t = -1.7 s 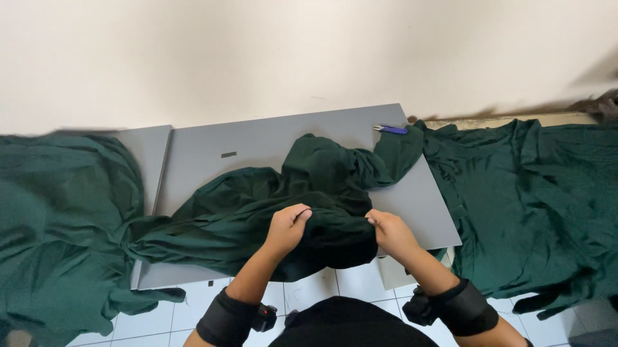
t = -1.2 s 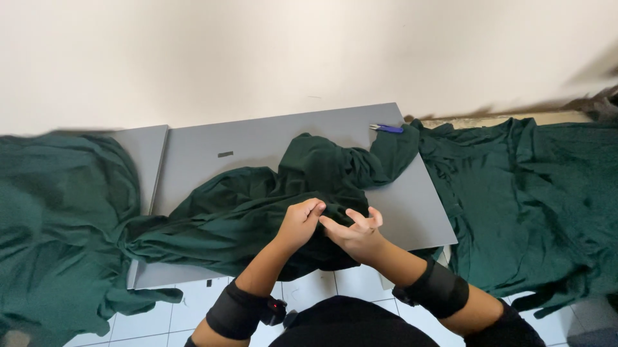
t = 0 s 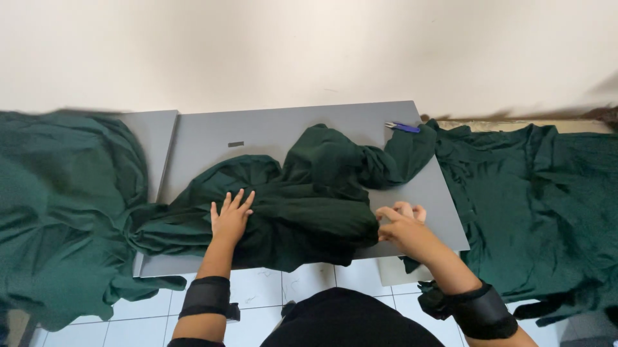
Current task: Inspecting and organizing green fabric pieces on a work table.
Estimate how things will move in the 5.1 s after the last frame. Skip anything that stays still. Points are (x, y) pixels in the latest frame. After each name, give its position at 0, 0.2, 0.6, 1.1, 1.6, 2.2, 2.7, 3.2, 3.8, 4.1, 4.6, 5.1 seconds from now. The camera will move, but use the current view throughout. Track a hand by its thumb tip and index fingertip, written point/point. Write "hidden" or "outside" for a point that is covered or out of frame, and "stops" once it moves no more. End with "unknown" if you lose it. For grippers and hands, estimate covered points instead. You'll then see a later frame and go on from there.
left hand: (252, 212)/(256, 193) (247, 211)/(250, 191) (247, 209)/(250, 190) (246, 209)/(250, 191) (321, 220)/(327, 203) (303, 185)/(302, 181) (317, 206)/(318, 206) (319, 194)/(319, 195) (305, 189)/(306, 189) (309, 188)/(308, 177) (324, 199)/(324, 202) (332, 192)/(329, 191)
right hand: (384, 238)/(382, 236) (377, 255)/(378, 253) (357, 232)/(358, 227) (368, 223)/(367, 222) (354, 221)/(357, 216) (375, 215)/(376, 211) (373, 219)/(372, 216) (356, 219)/(356, 213) (371, 206)/(370, 205) (377, 204)/(381, 204) (394, 211)/(397, 212) (366, 221)/(364, 209)

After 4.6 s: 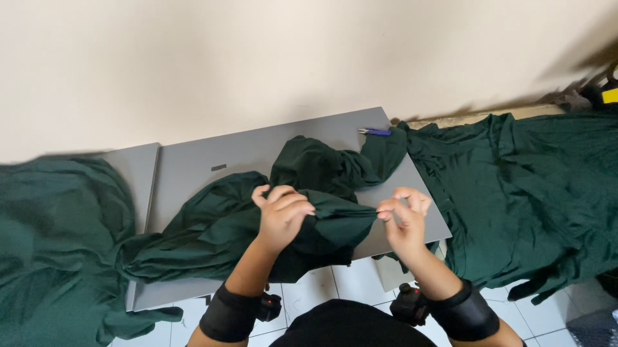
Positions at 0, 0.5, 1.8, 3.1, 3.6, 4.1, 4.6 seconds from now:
dark green garment: (285, 213) (286, 213) (282, 212) (303, 207) (315, 208) (314, 202) (307, 204)
left hand: (310, 211)/(311, 214) (317, 203)/(314, 203) (316, 216)/(313, 212) (306, 214)/(305, 214) (344, 225)/(353, 216) (313, 214)/(311, 215) (318, 218)/(315, 218)
right hand: (380, 212)/(382, 212) (355, 225)/(351, 214) (356, 212)/(361, 210) (387, 193)/(388, 191) (378, 199)/(379, 196) (368, 202)/(366, 203) (359, 228)/(358, 221)

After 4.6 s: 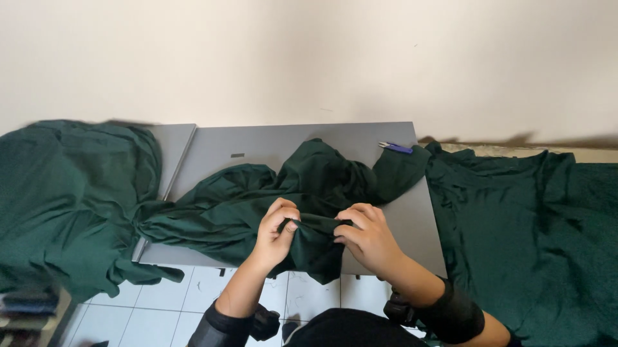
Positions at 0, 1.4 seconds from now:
dark green garment: (293, 204) (261, 212)
left hand: (300, 220)/(297, 219) (281, 234)/(282, 237)
right hand: (339, 241)/(339, 234) (310, 248)/(314, 237)

